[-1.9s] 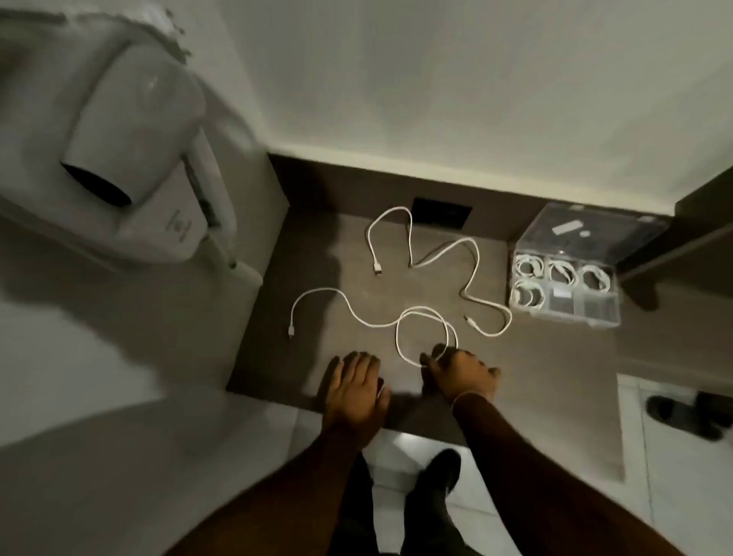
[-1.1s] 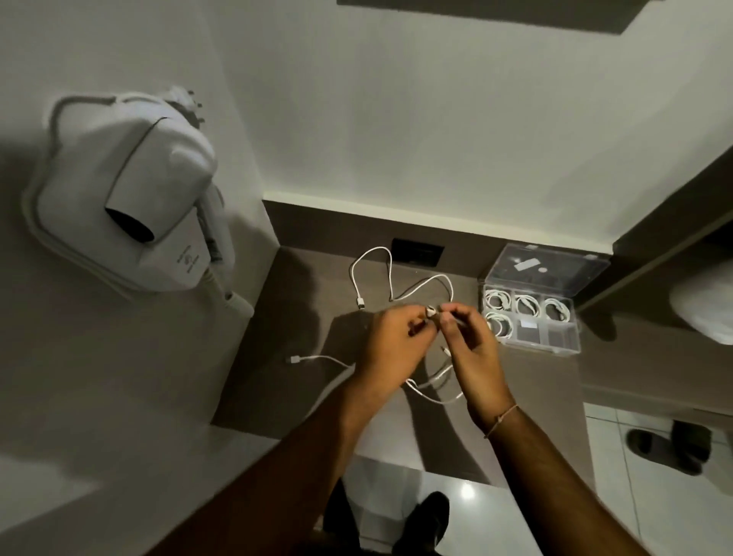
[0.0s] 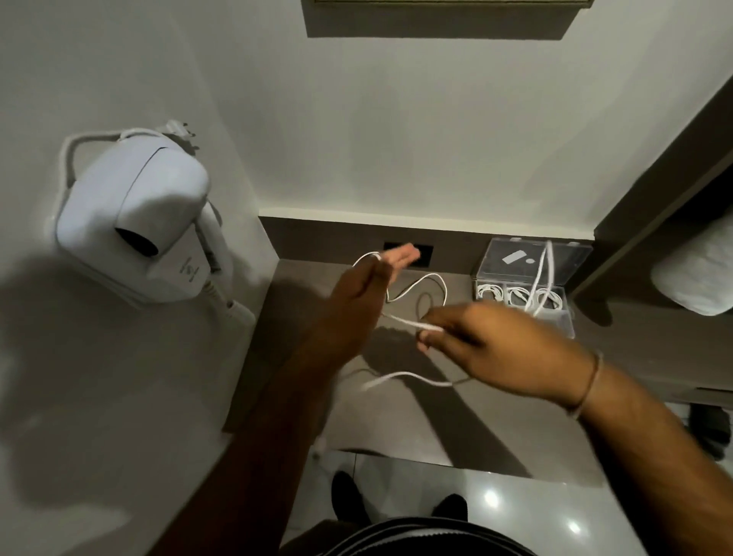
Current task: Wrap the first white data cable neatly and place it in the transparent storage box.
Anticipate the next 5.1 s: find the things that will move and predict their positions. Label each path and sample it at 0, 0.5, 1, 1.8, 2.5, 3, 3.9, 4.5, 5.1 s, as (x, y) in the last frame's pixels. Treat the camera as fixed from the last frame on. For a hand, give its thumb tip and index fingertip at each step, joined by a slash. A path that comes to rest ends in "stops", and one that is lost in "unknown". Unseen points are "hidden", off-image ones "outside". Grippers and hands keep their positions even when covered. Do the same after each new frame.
white data cable: (421, 326) (414, 292) (416, 318) (432, 301) (343, 243) (426, 290) (412, 301) (405, 298) (407, 284)
left hand: (387, 264)/(414, 253) (407, 243)/(454, 260) (419, 284)/(443, 325) (418, 265)/(430, 303) (315, 203)/(345, 226) (429, 248)/(449, 295) (400, 251)/(421, 279) (392, 260)/(433, 269) (396, 262)/(437, 260)
right hand: (418, 335)/(423, 345) (414, 304)/(413, 333) (428, 298)/(431, 309) (443, 292)/(447, 312) (395, 316)/(407, 357) (453, 228)/(465, 245) (418, 319)/(420, 343) (410, 325)/(405, 315) (397, 298)/(404, 281)

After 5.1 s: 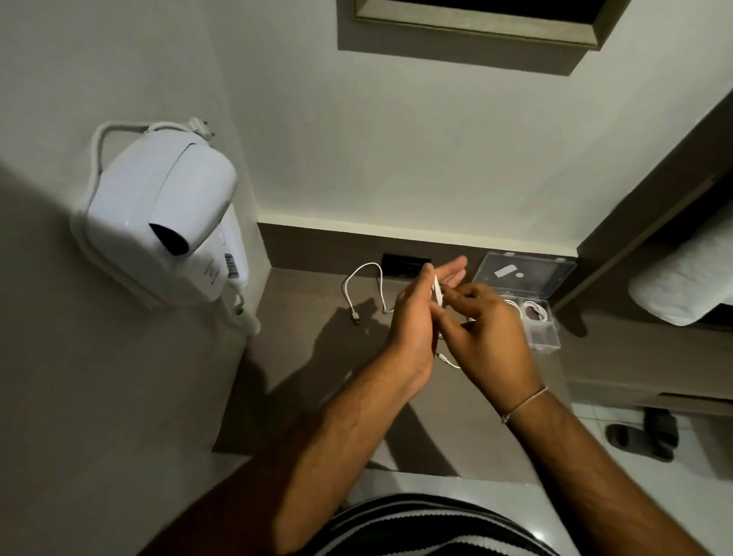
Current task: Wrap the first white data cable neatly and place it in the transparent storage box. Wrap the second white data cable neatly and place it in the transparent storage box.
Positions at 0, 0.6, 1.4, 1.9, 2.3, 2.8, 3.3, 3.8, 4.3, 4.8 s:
white data cable: (438, 291) (470, 317) (476, 301) (492, 299) (510, 317) (523, 317) (516, 323) (515, 331) stops
white data cable: (379, 275) (379, 275) (379, 275) (379, 275) (379, 275) (379, 275) (379, 275) (379, 275) (379, 275) (485, 258)
left hand: (427, 269)/(465, 268) (465, 316)/(486, 320) (480, 305)/(491, 307) (494, 304)/(501, 298) (503, 314)/(493, 313) (507, 320)/(505, 318) (510, 321)/(509, 309) (513, 330)/(507, 322) (511, 330)/(498, 328) (470, 341)/(460, 342)
right hand: (431, 304)/(433, 288) (464, 317)/(464, 326) (476, 296)/(475, 314) (489, 299)/(495, 318) (516, 316)/(516, 319) (528, 316)/(530, 315) (518, 322)/(523, 325) (520, 328)/(521, 327) (524, 326)/(522, 329) (536, 317)/(532, 319)

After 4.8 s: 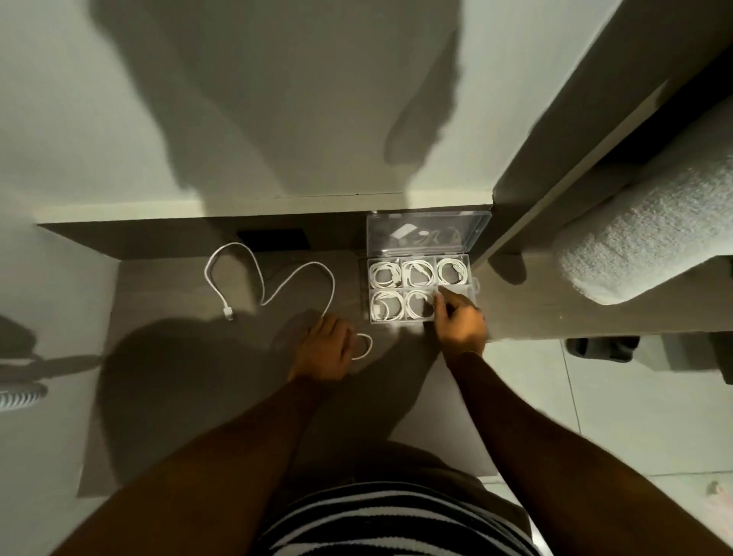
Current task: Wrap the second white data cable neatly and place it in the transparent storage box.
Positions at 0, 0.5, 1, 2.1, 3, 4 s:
white data cable: (281, 285) (279, 287) (254, 294) (187, 316) (202, 264) (217, 251)
left hand: (354, 337)/(347, 334) (306, 349)/(304, 331) (256, 341)/(268, 369) (75, 257)/(96, 284) (116, 254)/(142, 315) (93, 228)/(116, 255)
right hand: (437, 294)/(437, 293) (324, 361)/(328, 373) (281, 309)/(315, 278) (142, 354)/(176, 379) (135, 233)/(190, 272) (192, 286)/(190, 333)

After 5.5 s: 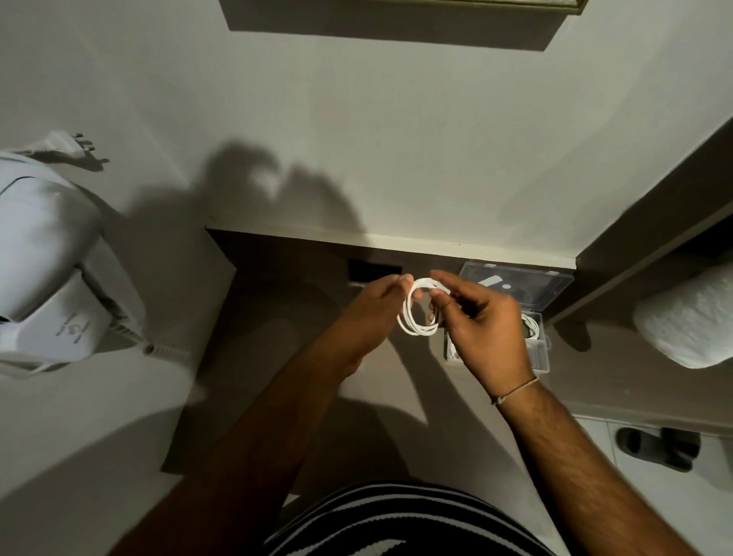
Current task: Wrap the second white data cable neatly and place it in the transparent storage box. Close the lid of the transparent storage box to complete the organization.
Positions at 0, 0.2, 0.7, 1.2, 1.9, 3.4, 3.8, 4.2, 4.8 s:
white data cable: (421, 307) (448, 306) (525, 362) (539, 344) (528, 352) stops
transparent storage box with hinged lid: (514, 305) (514, 305) (514, 305) (514, 305) (514, 305) (522, 307) (517, 329) (501, 333) (499, 334)
left hand: (406, 276)/(419, 298) (439, 303)/(443, 308) (511, 363)/(501, 355) (525, 350)/(515, 348) (522, 347)/(521, 345) (502, 284)/(498, 240) (502, 319)/(501, 302) (480, 372)/(482, 356) (465, 373)/(483, 355)
right hand: (437, 293)/(435, 272) (462, 294)/(462, 273) (531, 357)/(531, 345) (547, 340)/(539, 330) (533, 352)/(536, 355) (565, 356)/(559, 355) (571, 349)/(571, 344) (526, 378)/(527, 354) (532, 373)/(534, 358)

